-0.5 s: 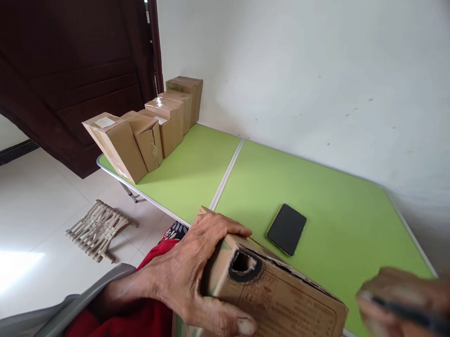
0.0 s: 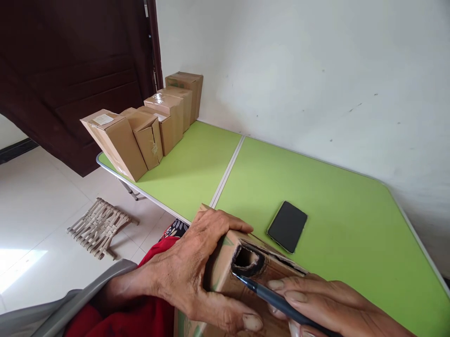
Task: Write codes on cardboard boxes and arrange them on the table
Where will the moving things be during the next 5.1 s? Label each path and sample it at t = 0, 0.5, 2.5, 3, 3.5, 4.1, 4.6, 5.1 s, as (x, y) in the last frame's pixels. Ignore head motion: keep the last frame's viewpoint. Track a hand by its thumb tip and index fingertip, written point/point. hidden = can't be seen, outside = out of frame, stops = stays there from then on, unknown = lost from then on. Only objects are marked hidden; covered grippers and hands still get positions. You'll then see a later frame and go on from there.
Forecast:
large cardboard box with green print: (246, 286) (265, 286) (254, 292) (252, 297) (251, 302) (251, 296) (247, 295) (244, 290)
smartphone: (288, 227) (288, 227) hidden hidden outside (307, 238) (283, 227) (271, 219)
left hand: outside/(257, 236) (253, 329)/(248, 233) (247, 312)/(243, 229) unknown

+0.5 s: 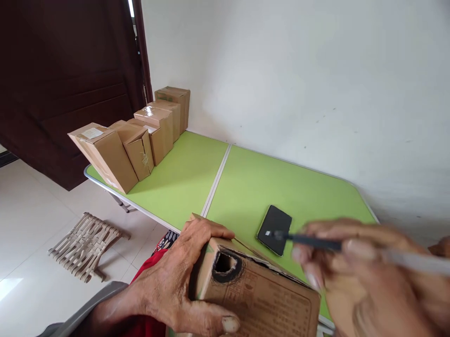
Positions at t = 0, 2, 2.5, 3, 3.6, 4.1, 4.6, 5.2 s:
large cardboard box with green print: (253, 292) (244, 300) (242, 305) (241, 310) (242, 303) (237, 303) (236, 298) (269, 311)
smartphone: (274, 229) hidden hidden outside (292, 241) (270, 232) (259, 224) (262, 226)
left hand: outside/(236, 240) (238, 321)/(232, 237) unknown

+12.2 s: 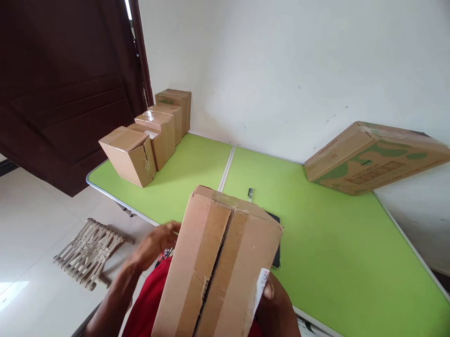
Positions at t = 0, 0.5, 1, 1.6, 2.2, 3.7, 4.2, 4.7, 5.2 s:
black and gray pen: (250, 196) (250, 196) (250, 196) (250, 196) (250, 196) (274, 224) (274, 216) (247, 177) (250, 193)
narrow cardboard box with white label: hidden (216, 269) (208, 262) (216, 258) (214, 264) (213, 265) (211, 263) (211, 258) (211, 256)
left hand: (165, 213)/(181, 217) (220, 245)/(205, 188) (201, 211)/(199, 191) (223, 227)/(221, 199) (219, 218)/(219, 205) (229, 242)/(224, 200) (227, 239)/(222, 199) (223, 235)/(218, 198) (220, 232)/(215, 197)

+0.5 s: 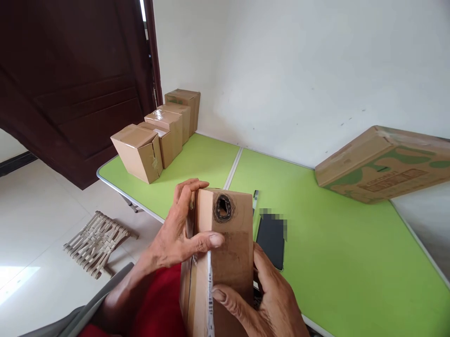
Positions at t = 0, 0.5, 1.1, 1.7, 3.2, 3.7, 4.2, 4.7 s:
black and gray pen: (255, 201) (255, 201) (255, 201) (255, 201) (276, 222) (277, 215) (253, 179) (255, 194)
narrow cardboard box with white label: (218, 262) (210, 258) (218, 255) (216, 260) (215, 261) (213, 259) (213, 255) (213, 253)
left hand: (222, 237)/(210, 186) (205, 209)/(204, 190) (226, 225)/(225, 199) (223, 216)/(223, 204) (231, 241)/(228, 200) (230, 238)/(226, 199) (226, 233)/(222, 198) (223, 230)/(220, 197)
right hand: (215, 281)/(225, 240) (243, 224)/(239, 223) (238, 209)/(238, 199) (244, 213)/(236, 203) (249, 220)/(246, 220) (255, 217)/(251, 221) (247, 180)/(251, 188) (250, 205)/(258, 208)

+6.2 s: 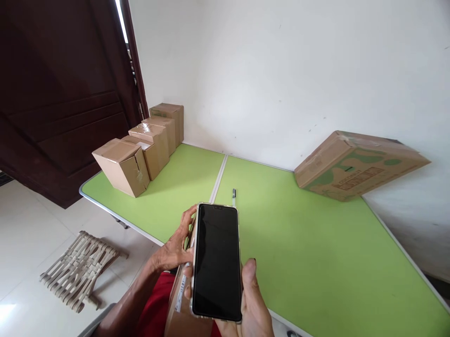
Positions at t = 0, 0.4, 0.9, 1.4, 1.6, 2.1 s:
smartphone: (217, 262) (215, 261) (271, 260) (254, 235) (255, 236) hidden
narrow cardboard box with white label: (184, 295) (182, 295) (196, 275) (197, 272) (197, 273) (237, 264)
left hand: (207, 253)/(201, 204) (207, 256)/(200, 204) (203, 246)/(198, 205) (203, 244)/(198, 204) (201, 242)/(196, 204) (238, 249)/(232, 192)
right hand: (246, 255)/(206, 248) (242, 254)/(208, 245) (305, 260)/(258, 244) (265, 229)/(255, 235) (263, 234)/(259, 238) (266, 285)/(257, 237)

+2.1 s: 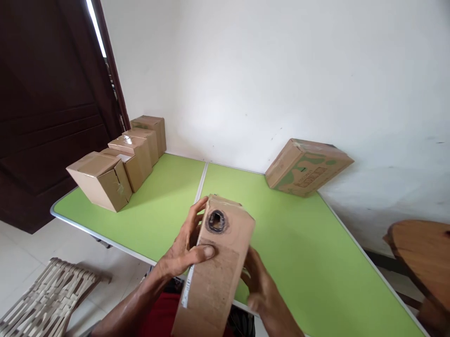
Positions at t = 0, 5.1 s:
narrow cardboard box with white label: (214, 267) (287, 177)
small cardboard box with torn corner: (101, 182) (163, 254)
left hand: (213, 251)/(208, 198) (125, 218)/(155, 204)
right hand: (242, 284)/(236, 238) (219, 253)/(198, 256)

